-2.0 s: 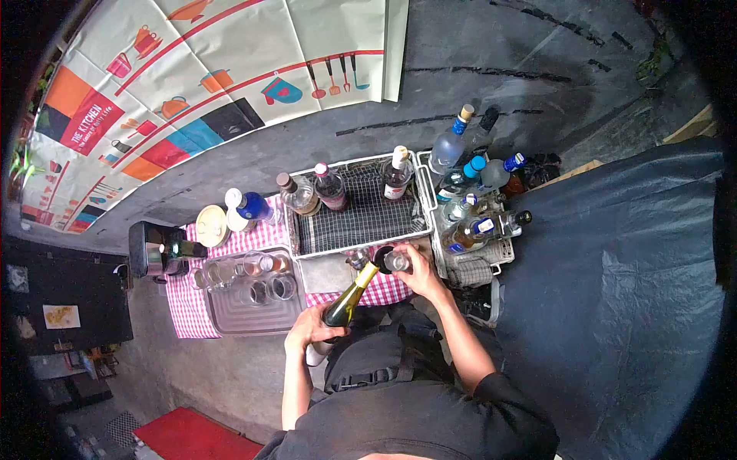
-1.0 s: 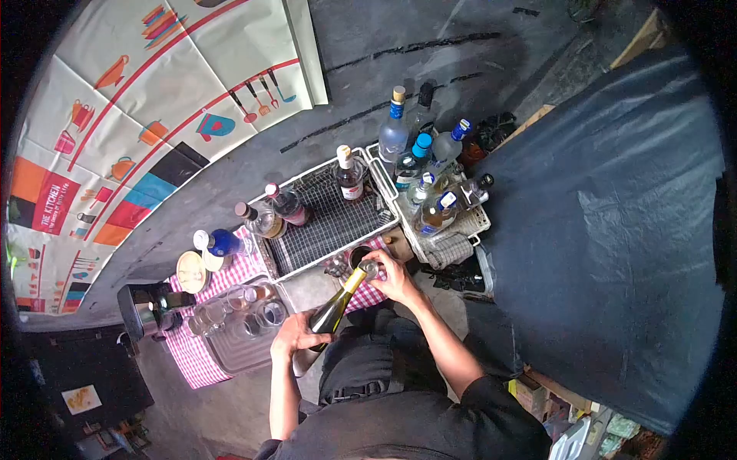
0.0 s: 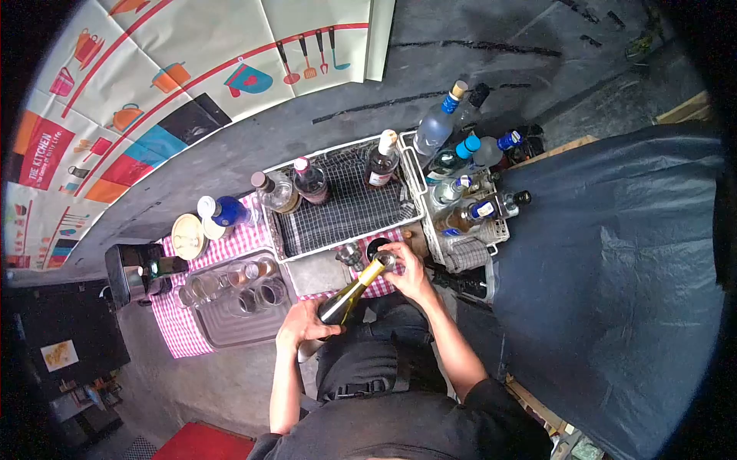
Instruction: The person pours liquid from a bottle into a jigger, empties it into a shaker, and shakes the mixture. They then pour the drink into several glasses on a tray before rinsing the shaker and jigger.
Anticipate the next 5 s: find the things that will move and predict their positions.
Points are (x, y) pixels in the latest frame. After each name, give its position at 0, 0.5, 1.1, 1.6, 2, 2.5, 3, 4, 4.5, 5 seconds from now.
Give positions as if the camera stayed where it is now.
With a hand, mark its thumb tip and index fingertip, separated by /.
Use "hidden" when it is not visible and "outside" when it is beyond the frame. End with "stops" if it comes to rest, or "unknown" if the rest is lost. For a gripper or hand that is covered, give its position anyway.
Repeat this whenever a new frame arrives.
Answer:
green wine bottle with yellow neck: (344, 301) (346, 302) (362, 309) (359, 312) (349, 314) (344, 310) (355, 307) (361, 311) (351, 309) (347, 307)
left hand: (341, 332)/(329, 302) (353, 330)/(335, 301) (380, 333)/(356, 313) (371, 346)/(350, 320) (355, 346)/(336, 318) (342, 339)/(327, 313) (361, 340)/(339, 315) (368, 344)/(347, 318) (363, 338)/(344, 312) (355, 336)/(336, 309)
right hand: (384, 274)/(383, 248) (394, 270)/(397, 243) (395, 262)/(384, 240) (390, 273)/(381, 251) (388, 279)/(380, 254) (384, 280)/(384, 257) (383, 271)/(379, 246) (393, 272)/(383, 248) (394, 266)/(392, 240) (392, 269)/(387, 243)

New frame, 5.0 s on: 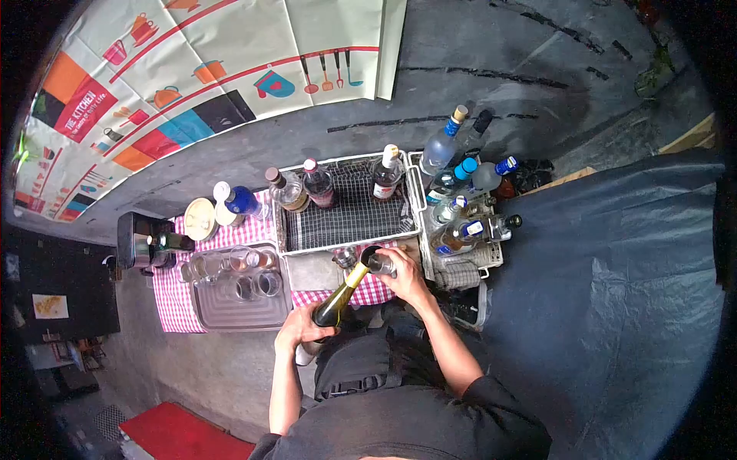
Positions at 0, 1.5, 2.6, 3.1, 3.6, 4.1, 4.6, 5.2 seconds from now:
left hand: (336, 333)/(324, 306) (331, 330)/(321, 300) (317, 333)/(311, 301) (323, 333)/(313, 306) (326, 331)/(314, 308) (327, 333)/(315, 310) (326, 332)/(315, 307) (330, 327)/(320, 299)

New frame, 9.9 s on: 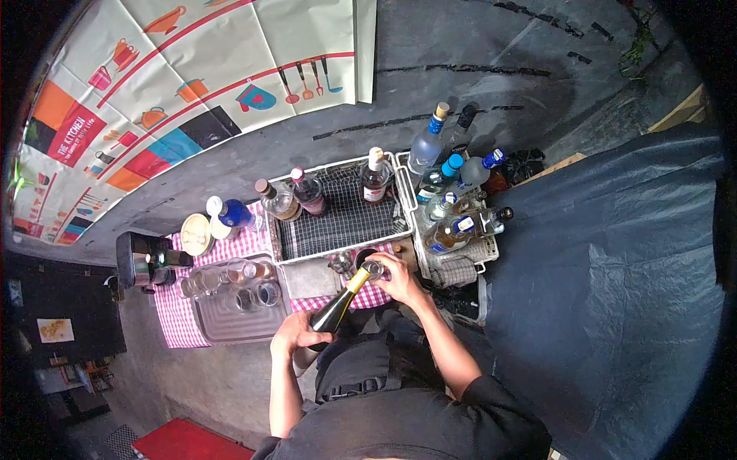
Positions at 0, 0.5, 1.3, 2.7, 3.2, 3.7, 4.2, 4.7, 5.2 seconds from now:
green wine bottle with yellow neck: (333, 310) (333, 311) (331, 308) (300, 319) (274, 341) (264, 338) (260, 330) (281, 313) (303, 317)
clear glass jigger: (373, 270) (373, 271) (378, 268) (359, 264) (308, 283) (305, 278) (318, 234) stops
left hand: (331, 340)/(317, 319) (331, 341)/(318, 319) (332, 337)/(322, 311) (316, 341)/(300, 320) (294, 350)/(275, 338) (281, 351)/(264, 337) (279, 342)/(262, 327) (301, 328)/(283, 313) (318, 334)/(300, 312)
right hand: (377, 281)/(368, 259) (375, 282)/(368, 259) (372, 284)/(372, 257) (355, 276)/(355, 247) (311, 293)/(306, 273) (303, 286)/(305, 264) (316, 244)/(324, 221) (402, 258)/(407, 246) (384, 262)/(393, 254)

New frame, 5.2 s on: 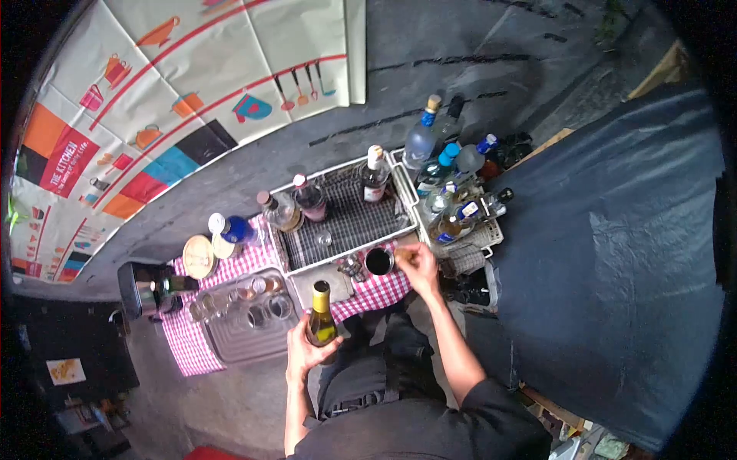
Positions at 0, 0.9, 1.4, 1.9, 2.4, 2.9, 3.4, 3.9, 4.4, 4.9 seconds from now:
green wine bottle with yellow neck: (321, 323) (384, 366) (391, 382) (374, 365) (349, 248) (338, 175) (340, 183) (341, 190) stops
brown cork: (403, 254) (430, 397) (431, 407) (388, 352) (350, 213) (332, 98) (332, 132) (333, 146) stops
left hand: (340, 339)/(317, 319) (390, 401)/(375, 382) (402, 421)/(385, 406) (388, 404)/(379, 379) (355, 308)/(335, 244) (338, 182)/(312, 158) (325, 172)/(318, 156) (323, 178)/(322, 162) (327, 179)/(326, 163) (317, 209)/(298, 197)
right hand: (394, 258)/(402, 249) (430, 397)/(429, 388) (424, 411)/(430, 398) (371, 408)/(361, 381) (300, 295)/(307, 279) (306, 136)/(321, 128) (318, 155)/(327, 150) (323, 165)/(331, 156) (327, 169)/(332, 153) (356, 203)/(370, 167)

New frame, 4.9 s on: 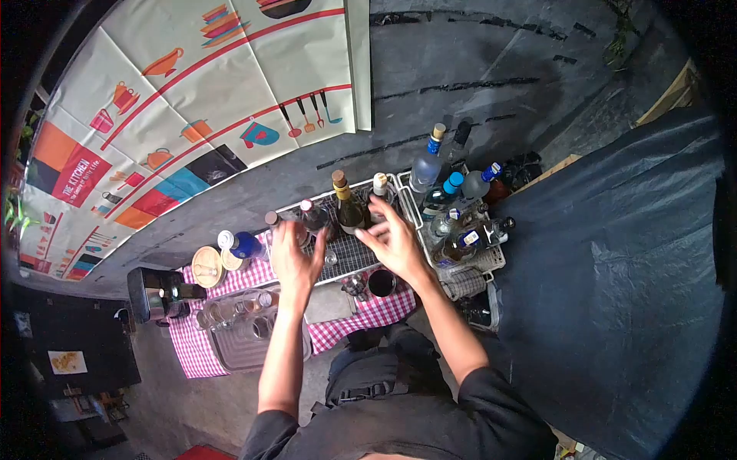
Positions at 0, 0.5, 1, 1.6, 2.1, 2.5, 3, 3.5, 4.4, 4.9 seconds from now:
steel shaker cup: (381, 283) (381, 283) (381, 283) (381, 284) (379, 299) (359, 332) (335, 372) (339, 415) outside outside
steel shaker lid: (355, 287) (356, 289) (375, 304) (428, 297) (397, 299) (365, 333) (347, 366) (351, 406) outside outside
left hand: (322, 236)/(303, 223) (353, 296)/(344, 293) (369, 323)/(362, 317) (395, 297)/(365, 274) (392, 312)/(375, 285) (372, 342)/(356, 313) (356, 377)/(341, 347) (357, 420)/(341, 390) outside outside
right hand: (359, 233)/(373, 197) (409, 294)/(415, 280) (381, 317)/(378, 287) (424, 306)/(432, 285) (392, 316)/(398, 284) (363, 352)/(360, 318) (339, 391)/(334, 362) (342, 436)/(342, 406) outside outside

